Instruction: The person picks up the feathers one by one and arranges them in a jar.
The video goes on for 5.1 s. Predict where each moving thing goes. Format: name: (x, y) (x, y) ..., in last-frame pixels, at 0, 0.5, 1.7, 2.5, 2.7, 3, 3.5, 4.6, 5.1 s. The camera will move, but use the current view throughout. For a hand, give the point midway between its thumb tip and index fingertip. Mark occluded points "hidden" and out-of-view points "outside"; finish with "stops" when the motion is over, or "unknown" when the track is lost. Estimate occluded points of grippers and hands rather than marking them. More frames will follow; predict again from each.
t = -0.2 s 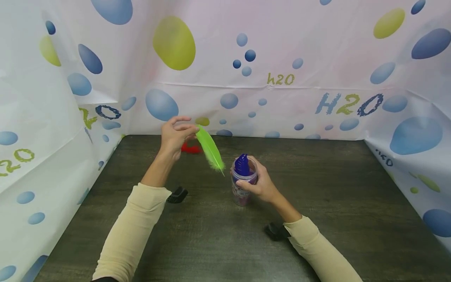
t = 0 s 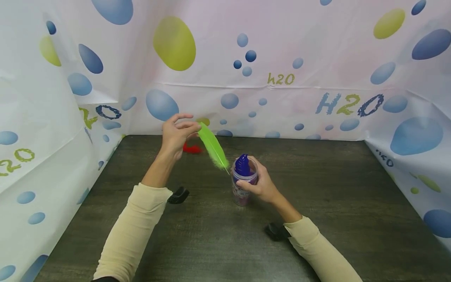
green feather: (214, 147) (215, 140) (227, 141) (240, 159) (240, 163) (242, 168) (247, 173) stops
left hand: (196, 120) (196, 110) (209, 109) (229, 130) (233, 134) (237, 140) (239, 142) (214, 141) (199, 142)

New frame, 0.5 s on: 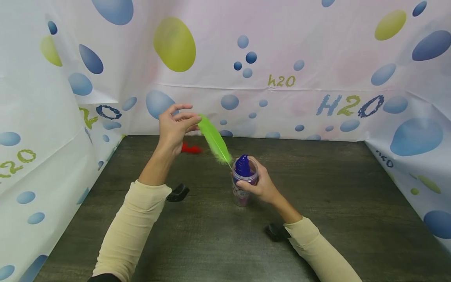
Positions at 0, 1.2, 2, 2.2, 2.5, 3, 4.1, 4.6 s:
green feather: (215, 141) (228, 142) (240, 160) (240, 163) (242, 169) (248, 174) stops
left hand: (196, 111) (210, 110) (230, 131) (234, 135) (237, 141) (239, 143) (214, 142) (199, 143)

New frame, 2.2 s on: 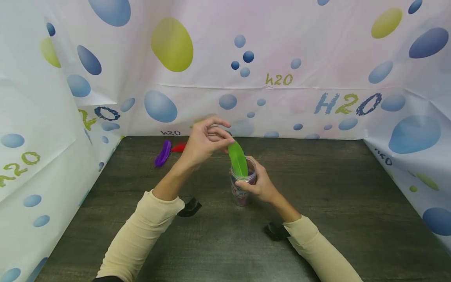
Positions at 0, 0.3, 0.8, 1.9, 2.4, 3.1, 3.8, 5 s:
green feather: (238, 162) (240, 168) (246, 173) stops
red feather: (179, 148) (179, 148) (179, 148) (179, 148) (179, 148) (179, 148) (184, 149) (188, 153)
left hand: (231, 133) (235, 140) (237, 142) (212, 141) (197, 142) (197, 147) (199, 147) (195, 146)

